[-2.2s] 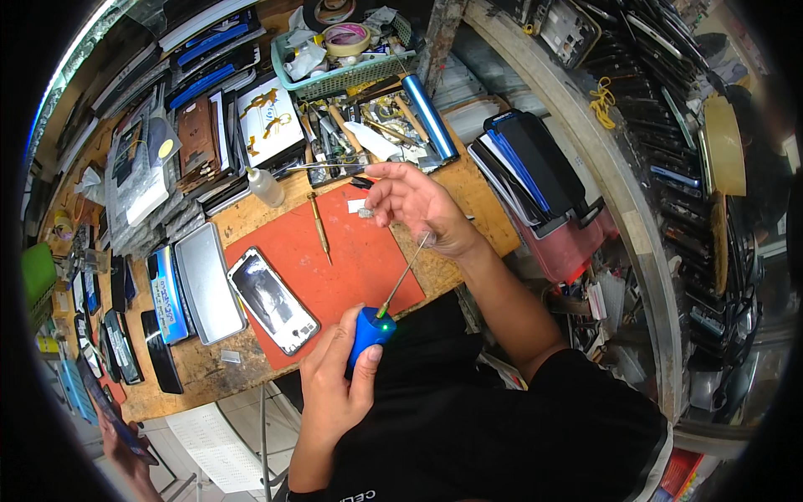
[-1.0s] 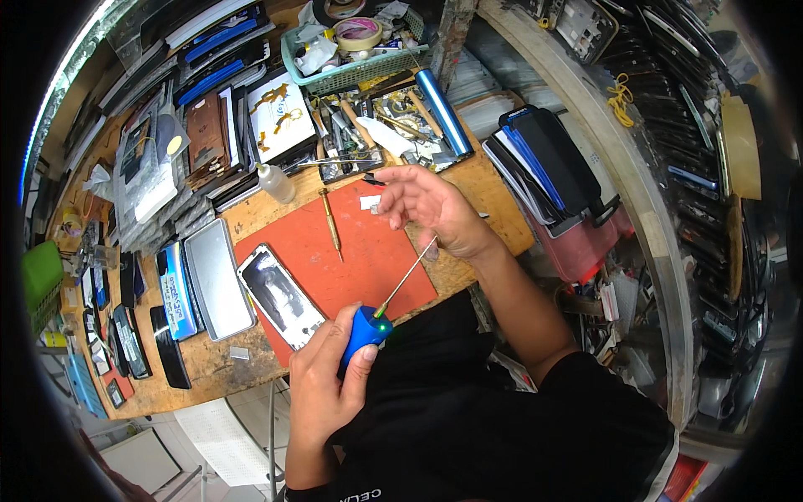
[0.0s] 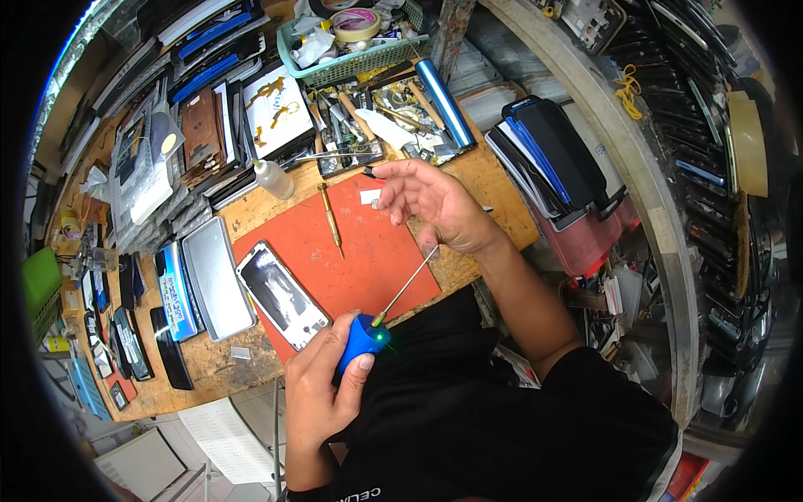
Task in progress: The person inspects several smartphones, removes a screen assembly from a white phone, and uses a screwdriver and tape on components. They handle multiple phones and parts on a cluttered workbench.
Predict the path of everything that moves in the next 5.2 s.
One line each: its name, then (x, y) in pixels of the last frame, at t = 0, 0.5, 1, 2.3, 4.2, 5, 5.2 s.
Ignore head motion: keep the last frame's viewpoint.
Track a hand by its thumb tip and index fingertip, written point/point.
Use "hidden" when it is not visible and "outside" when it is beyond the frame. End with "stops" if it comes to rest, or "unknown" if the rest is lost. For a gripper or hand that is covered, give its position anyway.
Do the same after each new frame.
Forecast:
blue rotary tool with thin metal rod: (365, 338) (367, 336) hidden (364, 326) (395, 304) (404, 308) (410, 317)
right hand: (432, 248)/(374, 170) (426, 252)/(374, 172) (433, 249)/(374, 175) (442, 260)/(373, 178) (485, 214)/(413, 162) (477, 212)/(412, 164) (459, 200)/(410, 167)

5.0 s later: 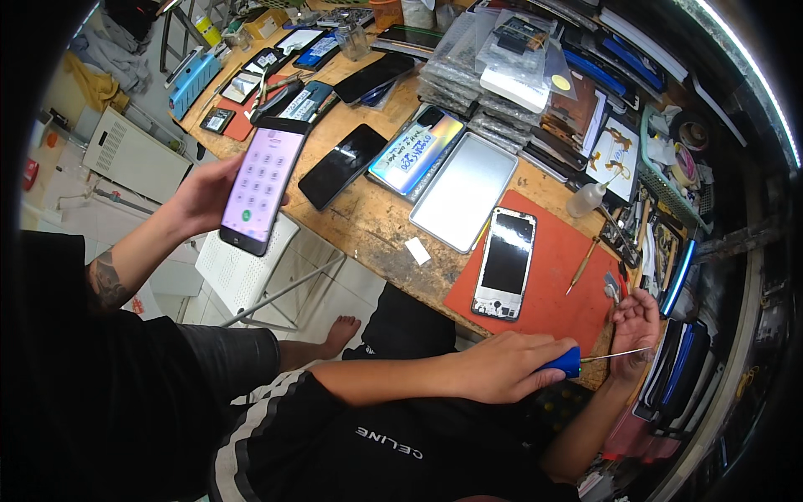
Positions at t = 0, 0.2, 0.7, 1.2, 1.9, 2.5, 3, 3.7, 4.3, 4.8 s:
blue rotary tool with thin metal rod: (563, 363) (560, 372) (562, 320) (636, 313) (674, 226) (661, 262) stops
left hand: (560, 380)/(573, 347) (556, 387)/(573, 356) (554, 346)/(562, 301) (513, 260)/(513, 249) (179, 194)/(216, 211) (406, 240)/(398, 235) (424, 246)/(422, 236) (203, 66)/(185, 65) (374, 173)/(373, 172) (367, 106)/(363, 107)
right hand: (650, 358)/(636, 289) (649, 342)/(632, 288) (619, 339)/(607, 328) (633, 315)/(645, 284) (659, 234)/(688, 223) (465, 311)/(513, 265) (497, 314)/(539, 273) (503, 313)/(536, 273) (497, 311)/(534, 272) (496, 309)/(529, 273)

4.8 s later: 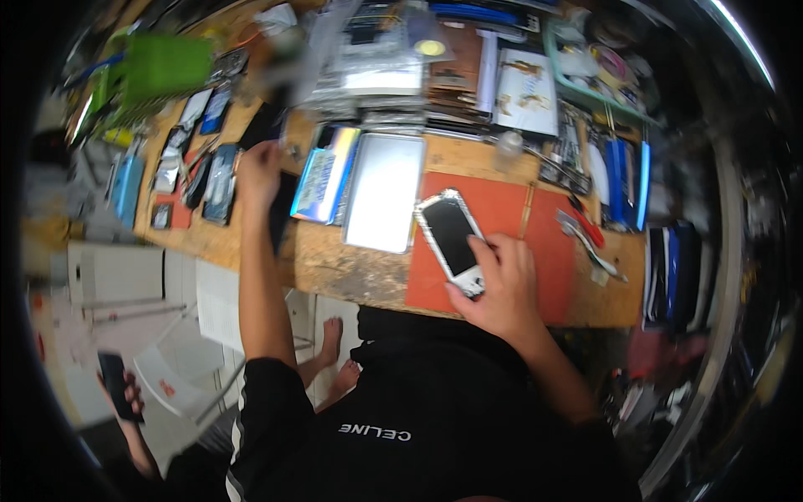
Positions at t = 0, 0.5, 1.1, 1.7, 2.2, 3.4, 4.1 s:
white phone with screen removed: (453, 241) (469, 255) (475, 257) (443, 284) (440, 284) (481, 273) (482, 265)
white-handled cleaning brush: (592, 252) (592, 252) (599, 222) stops
thin flat metal pry strip: hidden hidden hidden (588, 251) (588, 251) (588, 251) (574, 238)
left hand: (275, 145)/(274, 145) (450, 308)/(485, 243) (470, 294)/(496, 251) (447, 320)/(441, 327) (447, 326)/(447, 329) (459, 283)/(463, 248) (486, 300)/(491, 247)
right hand: (458, 286)/(475, 243) (484, 280)/(496, 253) (599, 227)/(611, 210) (481, 310)/(485, 278) (462, 336)/(481, 274) (500, 290)/(504, 268) (580, 258)/(584, 247)

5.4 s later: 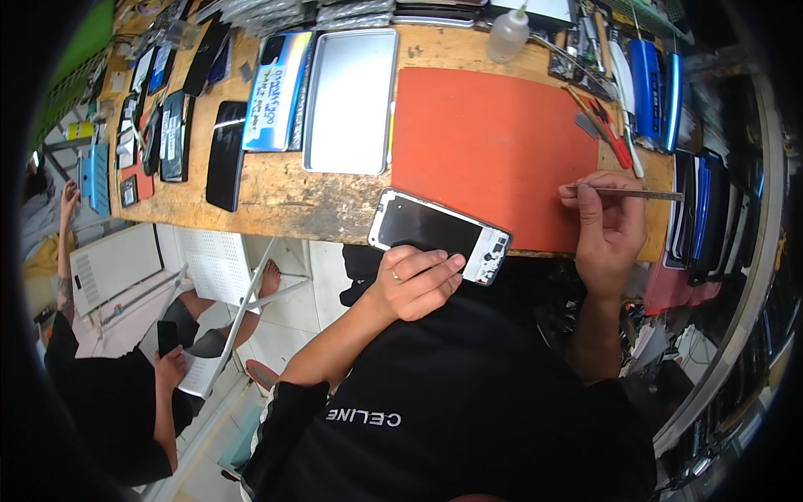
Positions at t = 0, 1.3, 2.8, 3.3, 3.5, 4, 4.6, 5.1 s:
white phone with screen removed: (440, 236) (470, 171) (449, 151) stops
thin flat metal pry strip: (624, 193) (563, 128) (553, 146) stops
masking tape roll with pink core: hidden hidden outside outside (633, 80) (542, 167) (515, 170) (549, 174)
left hand: (454, 271)/(447, 280) (485, 228)/(499, 206) (498, 238)/(511, 205) (470, 207)/(461, 211) (473, 209)/(463, 201) (516, 236)/(516, 121) (472, 145)/(486, 121) (500, 194)/(498, 188)
right hand: (581, 186)/(589, 181) (577, 153)/(586, 155) (650, 42)/(645, 34) outside (622, 129)/(607, 93) (530, 220)/(513, 186) (505, 238)/(502, 161) (504, 220)/(522, 156)

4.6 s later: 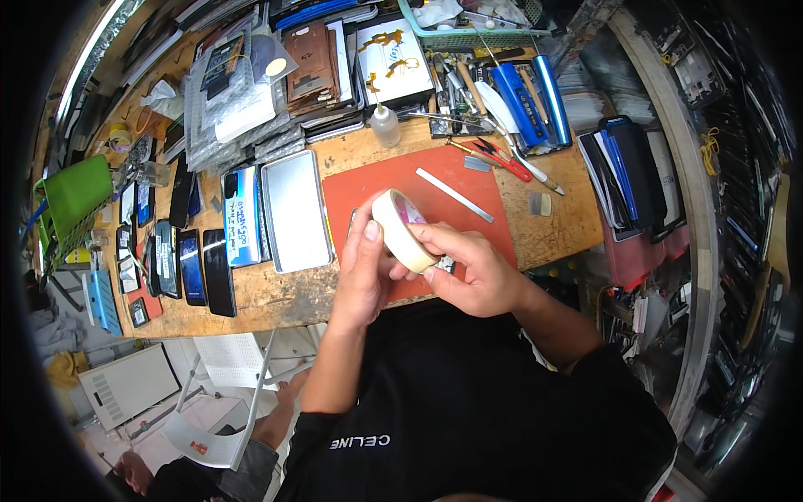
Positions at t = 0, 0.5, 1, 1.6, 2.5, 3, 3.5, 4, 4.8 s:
masking tape roll with pink core: (405, 230) (437, 221) (423, 225) (417, 226) (407, 231) (436, 207) (470, 192) outside outside
left hand: (376, 223)/(391, 198) (417, 249)/(413, 246) (402, 251)/(391, 247) (390, 256)/(388, 257) (383, 251)/(377, 253) (416, 245)/(405, 242) (367, 237)/(370, 239) (377, 251)/(375, 247) (346, 283)/(340, 270)
right hand: (428, 280)/(400, 226) (430, 268)/(420, 215) (422, 271)/(405, 219) (417, 276)/(395, 226) (409, 252)/(406, 247) (444, 231)/(448, 233) (487, 175)/(475, 194) outside (370, 234)/(374, 231)

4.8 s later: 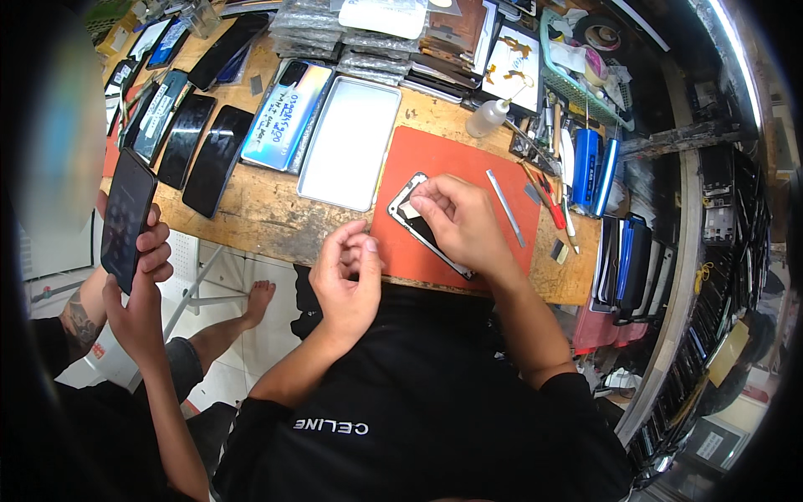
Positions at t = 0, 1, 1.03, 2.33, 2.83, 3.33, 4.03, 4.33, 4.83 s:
white phone with screen removed: (429, 226) (423, 223) (424, 222) (375, 142) stops
dark phone with handwritten label: (128, 220) (128, 220) (128, 220) (128, 220) (109, 181) (335, 155) (434, 219) (426, 220) (434, 246)
left hand: (370, 239)/(367, 223) (387, 233)/(383, 218) (380, 233)/(377, 219) (203, 222)/(159, 203) (133, 184)/(90, 167) (251, 207)/(228, 56) (378, 195)/(370, 147) (375, 209)/(372, 183) (376, 257)/(379, 256)
right hand: (417, 203)/(419, 203) (424, 232)/(433, 193) (426, 235)/(435, 194) (449, 139)/(450, 130) (436, 156)/(436, 150) (457, 168)/(405, 159) (485, 242)/(475, 220) (472, 251)/(472, 231) (464, 281)/(491, 228)

